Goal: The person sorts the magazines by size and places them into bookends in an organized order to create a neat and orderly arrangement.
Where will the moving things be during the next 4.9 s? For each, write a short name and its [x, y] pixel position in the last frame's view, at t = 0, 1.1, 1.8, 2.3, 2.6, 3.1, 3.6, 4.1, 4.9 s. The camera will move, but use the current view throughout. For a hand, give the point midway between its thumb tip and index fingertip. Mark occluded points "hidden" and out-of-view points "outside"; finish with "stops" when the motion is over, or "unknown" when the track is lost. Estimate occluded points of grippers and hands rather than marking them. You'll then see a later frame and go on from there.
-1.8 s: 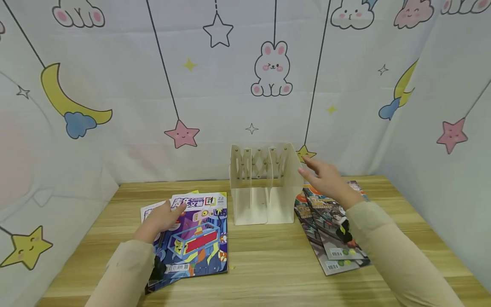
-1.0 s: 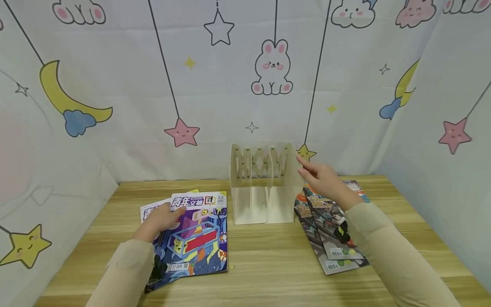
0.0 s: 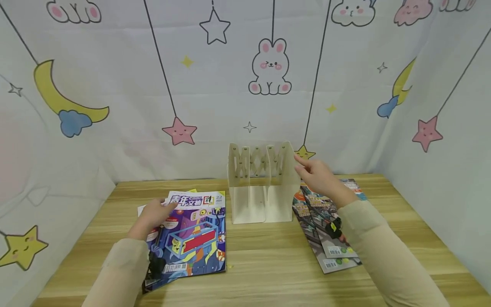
left hand: [168, 202] [165, 204] [166, 201] [165, 198] [163, 198] [162, 197] [160, 199] stops

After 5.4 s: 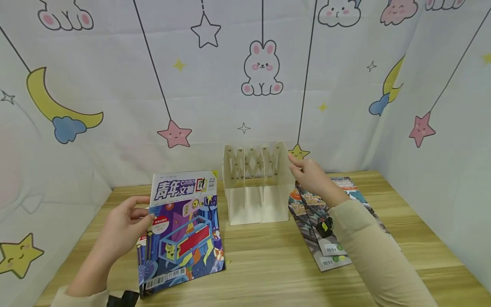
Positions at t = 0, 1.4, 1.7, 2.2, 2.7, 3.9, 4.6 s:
purple illustrated magazine: [184, 230] [189, 228] [189, 226] [190, 225] [189, 219] [204, 214] [209, 210]
left hand: [153, 204] [153, 207] [152, 207] [152, 208] [152, 204] [168, 204] [174, 203]

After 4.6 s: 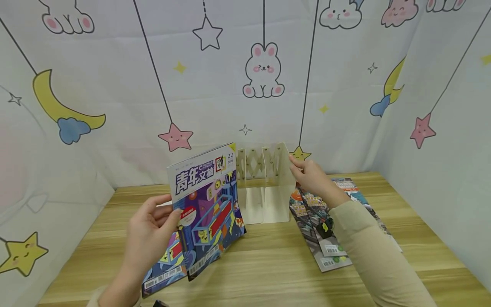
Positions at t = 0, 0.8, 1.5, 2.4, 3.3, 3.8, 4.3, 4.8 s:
purple illustrated magazine: [210, 210] [217, 205] [221, 200] [225, 193] [224, 189] [223, 184] stops
left hand: [176, 202] [184, 199] [191, 196] [199, 192] [198, 184] [199, 176] [199, 180] [203, 183]

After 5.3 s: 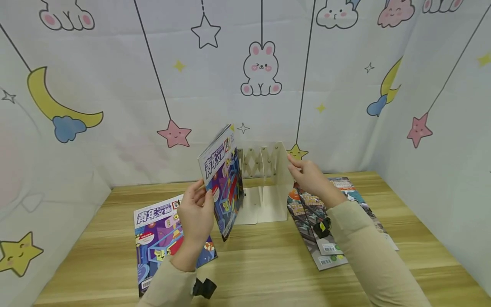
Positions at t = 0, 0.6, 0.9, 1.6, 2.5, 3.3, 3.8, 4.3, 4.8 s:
left hand: [204, 185] [208, 186] [210, 186] [212, 186] [212, 187] [208, 197] [201, 202] [189, 206] [180, 208]

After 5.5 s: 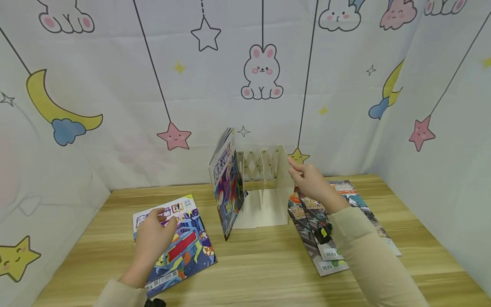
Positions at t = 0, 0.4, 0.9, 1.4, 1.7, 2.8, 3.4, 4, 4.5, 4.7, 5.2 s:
left hand: [167, 212] [163, 216] [156, 221] [152, 226] [151, 229] [147, 234] [145, 233] [142, 234] [137, 236] [134, 235] [134, 233]

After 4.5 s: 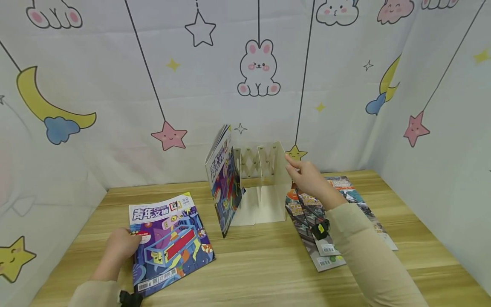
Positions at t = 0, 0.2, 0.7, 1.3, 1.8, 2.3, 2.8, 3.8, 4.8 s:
left hand: [134, 236] [131, 235] [131, 233] [132, 230] [133, 229] [134, 228] [135, 227] stops

